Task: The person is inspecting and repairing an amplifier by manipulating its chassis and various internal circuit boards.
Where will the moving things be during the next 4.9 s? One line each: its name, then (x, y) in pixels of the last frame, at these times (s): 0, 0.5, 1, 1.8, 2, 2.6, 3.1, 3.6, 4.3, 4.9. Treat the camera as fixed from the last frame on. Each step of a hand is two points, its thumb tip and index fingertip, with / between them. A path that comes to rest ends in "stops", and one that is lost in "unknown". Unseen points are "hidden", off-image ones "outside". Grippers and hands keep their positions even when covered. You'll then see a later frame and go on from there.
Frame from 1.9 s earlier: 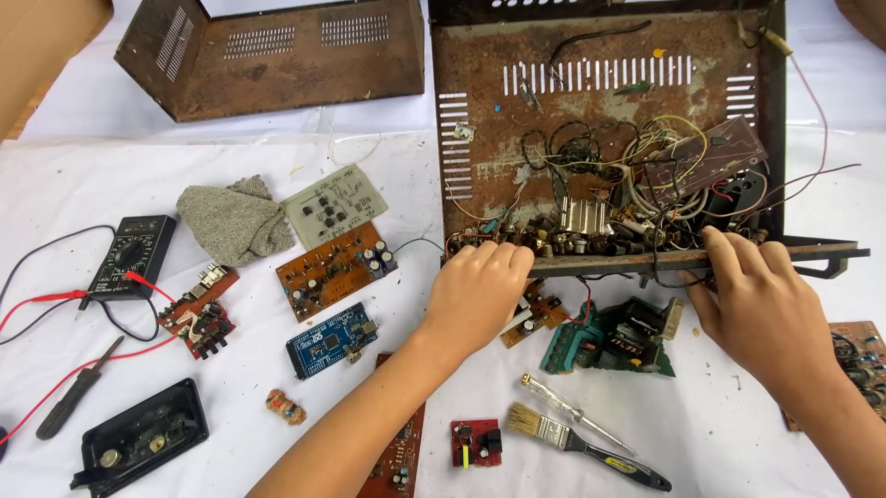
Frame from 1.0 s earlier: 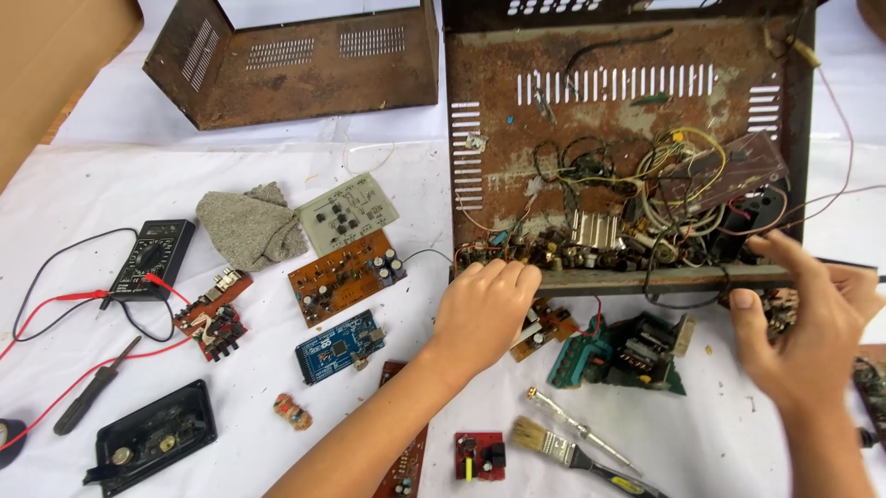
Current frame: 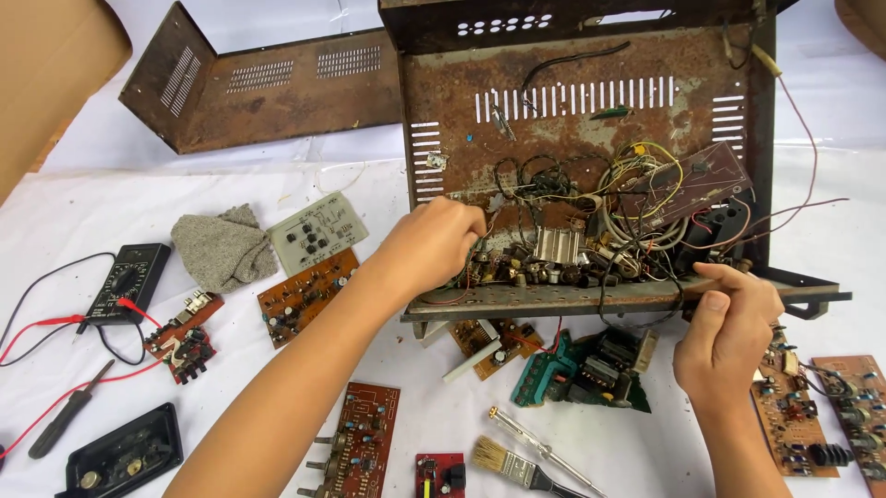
small metal potentiometer: hidden hidden hidden hidden hidden (449, 240) (346, 382) (403, 405) (508, 380) (591, 360)
small metal potentiometer: hidden hidden hidden hidden hidden (398, 217) (279, 350) (342, 403) (364, 369) (398, 378)
left hand: (465, 232)/(478, 235) (469, 247)/(470, 253) (474, 239)/(476, 225) (423, 234)/(426, 246) (414, 234)/(420, 253) (442, 240)/(457, 233) (324, 383)/(349, 358) (383, 423)/(416, 402) (392, 366)/(422, 368) (420, 391)/(446, 359)
right hand: (721, 293)/(703, 268) (716, 290)/(701, 270) (714, 289)/(703, 272) (707, 291)/(699, 273) (707, 291)/(697, 272) (705, 292)/(699, 274) (682, 254)/(678, 245) (632, 294)/(629, 262) (593, 181)/(614, 236) (572, 369)/(594, 353)

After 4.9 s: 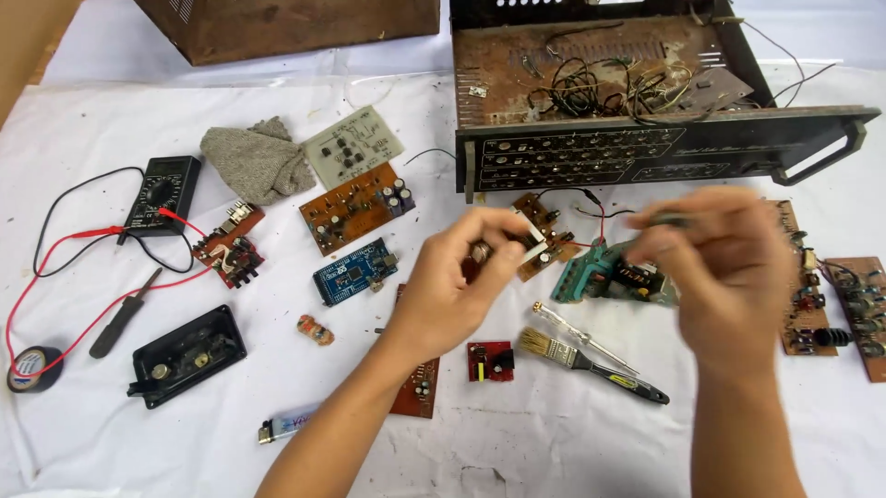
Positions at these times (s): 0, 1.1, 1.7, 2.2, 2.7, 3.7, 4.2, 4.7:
pale grey-green circuit board: (352, 147) (352, 147) (352, 147) (352, 147) (357, 145) (550, 485) (568, 482) (576, 475)
small metal potentiometer: (670, 221) (652, 240) (664, 273) (484, 378) (550, 347) outside (604, 440) (545, 410)
small metal potentiometer: (479, 252) (509, 386) (487, 364) stops
left hand: (516, 249)/(531, 228) (547, 405)/(546, 389) (420, 294)/(425, 269) (363, 173)/(321, 122) (360, 177)/(325, 134) (513, 487)/(516, 442) outside outside
right hand: (649, 233)/(675, 213) (650, 259)/(656, 243) (674, 284)/(653, 265) (486, 388)/(484, 389) (558, 356)/(548, 329) outside (612, 447)/(614, 442) (544, 414)/(566, 419)

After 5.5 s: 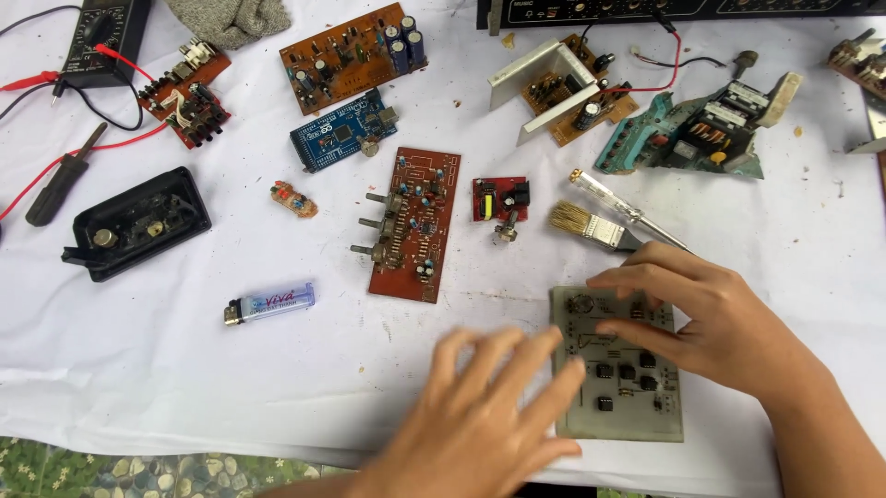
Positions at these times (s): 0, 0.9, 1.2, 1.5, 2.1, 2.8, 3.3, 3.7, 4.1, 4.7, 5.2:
small metal potentiometer: (581, 304) (599, 296) (605, 294) (595, 301) (584, 302) (585, 307) (611, 318) (604, 335) (594, 321) (618, 332) (591, 295)
left hand: (579, 449)/(576, 360) (590, 396)/(591, 252) (578, 400)/(590, 258) (579, 403)/(587, 260) (581, 403)/(578, 246) (582, 404)/(580, 246) (597, 350)/(598, 296) (589, 334)/(596, 317) (570, 323)/(593, 295) (555, 299)/(564, 324) (546, 291)/(549, 288)
right hand: (605, 332)/(588, 285) (594, 306)/(593, 297) (612, 303)/(604, 288) (605, 310)/(592, 289) (581, 317)/(588, 292) (597, 320)/(585, 301) (635, 317)/(621, 312) (625, 336)/(614, 334) (614, 332)/(609, 306) (634, 339)/(609, 318) (595, 311)/(598, 291)

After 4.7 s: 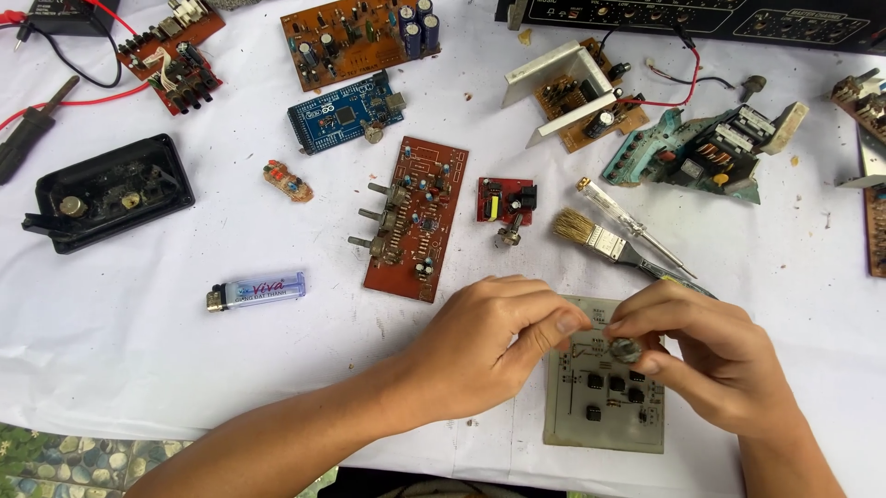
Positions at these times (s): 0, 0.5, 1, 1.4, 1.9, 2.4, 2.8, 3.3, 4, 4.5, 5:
small metal potentiometer: (624, 349) (596, 308) (589, 315) (585, 313) (583, 312) (581, 317) (579, 311) (590, 315) (593, 314) (589, 314) (593, 305)
left hand: (575, 316)/(576, 339) (561, 304)/(560, 300) (576, 369)/(544, 299) (579, 370)/(544, 301) (564, 310)/(560, 308) (579, 356)/(567, 301) (580, 374)/(586, 283) (572, 431)/(603, 273) (574, 432)/(600, 266) (571, 434)/(594, 259) (572, 435)/(591, 258)
right hand: (641, 358)/(615, 333) (598, 324)/(605, 305) (589, 330)/(592, 307) (586, 331)/(591, 308) (597, 338)/(590, 301) (589, 332)/(586, 306) (589, 327)/(588, 304) (592, 327)/(588, 306) (596, 326)/(596, 305) (596, 329)/(595, 309) (603, 323)/(604, 293)

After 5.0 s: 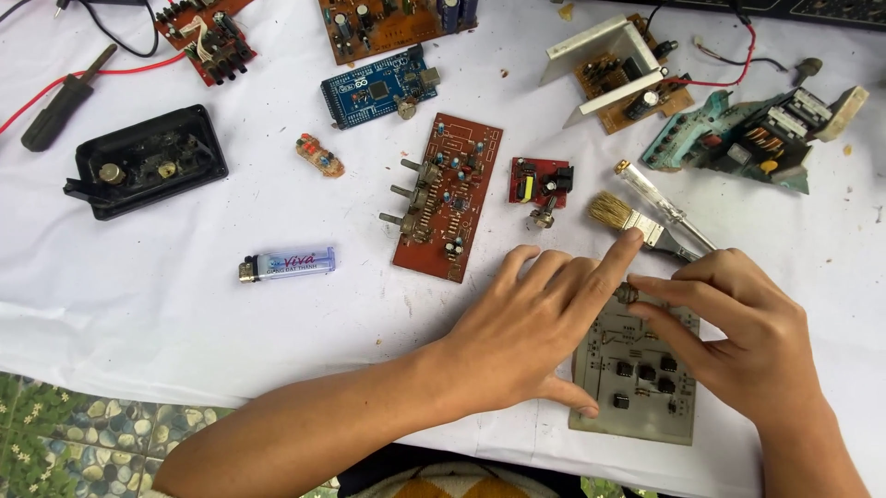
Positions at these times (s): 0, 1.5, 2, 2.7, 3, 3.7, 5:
pale grey-green circuit board: (637, 365) (628, 341) stops
small metal potentiometer: (626, 293) (668, 340) (673, 346) (623, 349) (621, 348) (730, 297) (662, 333)
left hand: (596, 422)/(632, 242) (599, 389)/(621, 237) (598, 388)/(619, 240) (597, 387)/(619, 237) (597, 389)/(617, 239) (594, 406)/(635, 262) (644, 354)/(643, 316)
right hand: (636, 312)/(639, 281) (679, 358)/(668, 336) (678, 365)/(669, 340) (633, 362)/(629, 345) (630, 363)/(630, 343) (739, 294)/(739, 317) (655, 348)/(673, 320)

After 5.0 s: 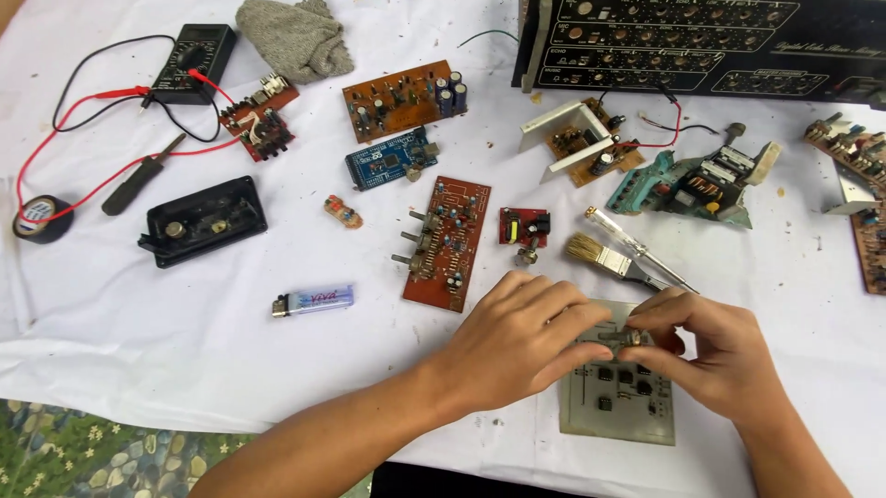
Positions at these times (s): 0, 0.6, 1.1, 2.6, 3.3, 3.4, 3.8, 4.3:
small metal potentiometer: (627, 339) (626, 365) (611, 363) (604, 358) (623, 361) (623, 362) (626, 365) (629, 370)
left hand: (609, 352)/(603, 320) (607, 352)/(583, 356) (598, 342)/(554, 371) (591, 340)/(565, 375) (604, 367)/(583, 362) (607, 368)/(581, 364) (587, 342)/(576, 368) (605, 364)/(583, 368)
right hand: (629, 358)/(641, 332) (620, 387)/(637, 360) (625, 377)/(634, 371) (599, 376)/(628, 356) (630, 388)/(648, 360) (630, 389)/(651, 362) (626, 394)/(646, 363) (620, 403)/(650, 363)

